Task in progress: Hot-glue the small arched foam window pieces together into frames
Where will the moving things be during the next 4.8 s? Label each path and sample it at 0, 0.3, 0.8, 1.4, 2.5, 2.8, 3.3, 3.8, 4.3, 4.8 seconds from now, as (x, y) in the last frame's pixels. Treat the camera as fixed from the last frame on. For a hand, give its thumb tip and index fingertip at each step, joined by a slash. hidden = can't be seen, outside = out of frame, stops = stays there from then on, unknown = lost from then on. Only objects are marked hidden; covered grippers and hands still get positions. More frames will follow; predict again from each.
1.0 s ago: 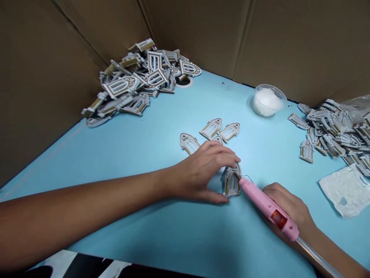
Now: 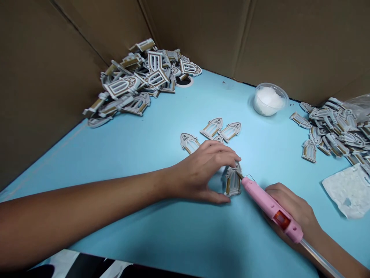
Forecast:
pink hot glue gun: (273, 209) (272, 209) (286, 188) (299, 180) (278, 196) (272, 201) stops
left hand: (230, 201)/(237, 171) (230, 201)/(238, 171) (231, 197)/(237, 165) (220, 186)/(244, 170) (228, 196)/(233, 167) (231, 200)/(233, 168) (233, 201)/(234, 170) (235, 201)/(234, 171) (235, 200)/(234, 171) (234, 197)/(234, 170)
right hand: (273, 205)/(262, 207) (273, 204)/(263, 207) (280, 192)/(274, 185) (286, 181)/(283, 177) (271, 195)/(266, 193) (267, 199)/(261, 200) (267, 198)/(262, 200) (268, 198)/(263, 202) (269, 197)/(263, 199) (268, 198)/(258, 191)

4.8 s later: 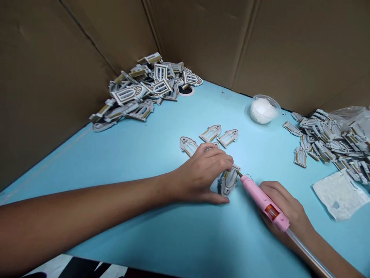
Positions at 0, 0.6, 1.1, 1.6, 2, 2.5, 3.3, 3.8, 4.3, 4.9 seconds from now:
pink hot glue gun: (265, 202) (292, 182) (292, 185) (294, 179) (296, 175) (277, 194) (266, 210) stops
arched foam window piece: (229, 180) (233, 182) (267, 173) (277, 164) (286, 157) stops
arched foam window piece: (228, 137) (228, 137) (229, 137) (236, 188) (226, 182) (226, 176) (230, 185) stops
left hand: (231, 200)/(231, 173) (227, 201)/(232, 173) (225, 184)/(233, 151) (225, 194)/(230, 188) (223, 199)/(231, 180) (223, 189)/(233, 163) (227, 207)/(237, 174) stops
right hand: (263, 201)/(253, 193) (282, 182)/(279, 178) (281, 184)/(278, 179) unknown

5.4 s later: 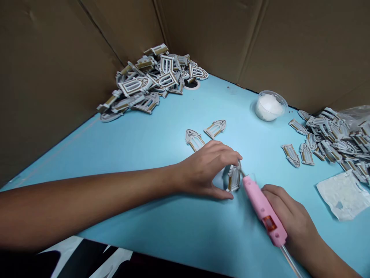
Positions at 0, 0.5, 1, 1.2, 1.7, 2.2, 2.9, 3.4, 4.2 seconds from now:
pink hot glue gun: (264, 210) (287, 182) (287, 183) (287, 183) (285, 185) (269, 201) (265, 201) stops
left hand: (234, 198)/(239, 169) (223, 193)/(245, 169) (227, 182)/(235, 164) (228, 189)/(232, 166) (226, 197)/(225, 172) (229, 201)/(235, 166) (233, 203)/(236, 172) (232, 203)/(235, 171) (233, 198)/(233, 172)
right hand: (273, 204)/(259, 195) (280, 186)/(277, 179) (281, 186)/(277, 179) (281, 186)/(277, 179) (279, 187)/(274, 182) (266, 199)/(261, 199) (264, 199)/(258, 201) stops

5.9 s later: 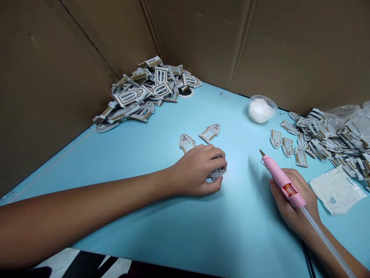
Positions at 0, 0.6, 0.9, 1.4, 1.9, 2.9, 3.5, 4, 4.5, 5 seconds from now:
pink hot glue gun: (283, 181) (284, 179) (285, 179) (284, 181) (282, 181) (274, 195) (262, 201) stops
arched foam window piece: (216, 171) (223, 173) (226, 172) (228, 174) (229, 176) (223, 171) (227, 177) stops
left hand: (218, 177)/(224, 170) (220, 188)/(232, 166) (220, 186)/(225, 177) (219, 184)/(229, 168) (220, 190)/(230, 169) (218, 190)/(232, 157) (222, 201)/(238, 164) (223, 202)/(239, 166) stops
right hand: (273, 182)/(271, 180) (275, 180)/(274, 179) (275, 180)/(273, 178) (274, 181)/(272, 179) (272, 181)/(270, 179) (268, 192)/(262, 188) (259, 199)/(253, 200) stops

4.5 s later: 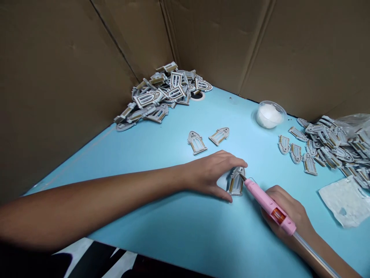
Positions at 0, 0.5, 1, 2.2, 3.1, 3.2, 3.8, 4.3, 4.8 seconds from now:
pink hot glue gun: (270, 206) (270, 206) (271, 204) (289, 189) (270, 206) (270, 207) (272, 206) (271, 205) (282, 188)
arched foam window piece: (236, 181) (236, 180) (235, 177) (245, 182) (240, 187) (239, 187) (240, 185) (239, 184) (235, 186)
left hand: (231, 204)/(248, 170) (232, 202)/(247, 169) (232, 201)/(245, 167) (230, 194)/(237, 176) (234, 202)/(245, 177) (235, 202)/(245, 178) (236, 199)/(244, 178) (236, 198)/(244, 178) (231, 207)/(245, 174)
right hand: (266, 202)/(262, 206) (267, 203)/(262, 207) (270, 204)/(262, 198) (279, 189)/(277, 187) (267, 205)/(264, 208) (268, 204)/(265, 209) (267, 206)/(265, 208) (267, 206)/(262, 203) (279, 193)/(274, 189)

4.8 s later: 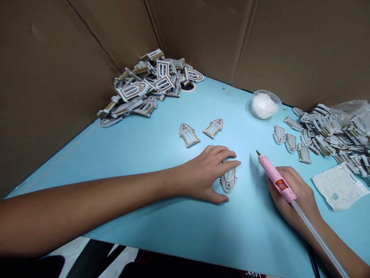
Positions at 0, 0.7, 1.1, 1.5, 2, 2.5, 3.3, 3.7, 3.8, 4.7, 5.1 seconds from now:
pink hot glue gun: (276, 178) (281, 176) (283, 175) (269, 193) (264, 202) (265, 200) (266, 199) (265, 198) (264, 198) (296, 178) (310, 168)
arched foam window piece: (229, 178) (273, 149) stops
arched foam window piece: (213, 128) (215, 127) (227, 164) (230, 168) (232, 177) (232, 178) (231, 176) (231, 175) (231, 175) (228, 174) (228, 173)
left hand: (226, 198)/(239, 165) (226, 171)/(229, 142) (226, 180)/(231, 162) (225, 185)/(236, 153) (227, 198)/(244, 165) (229, 199)/(245, 165) (229, 197)/(242, 164) (230, 195)/(242, 162) (230, 195)/(242, 162) (219, 176)/(239, 164) (225, 183)/(226, 168)
right hand: (274, 182)/(268, 178) (275, 180)/(272, 174) (275, 178)/(273, 175) (266, 193)/(260, 190) (262, 197)/(258, 202) (262, 199)/(259, 203) (263, 198)/(259, 201) (263, 198)/(255, 197) (263, 198)/(255, 195) unknown

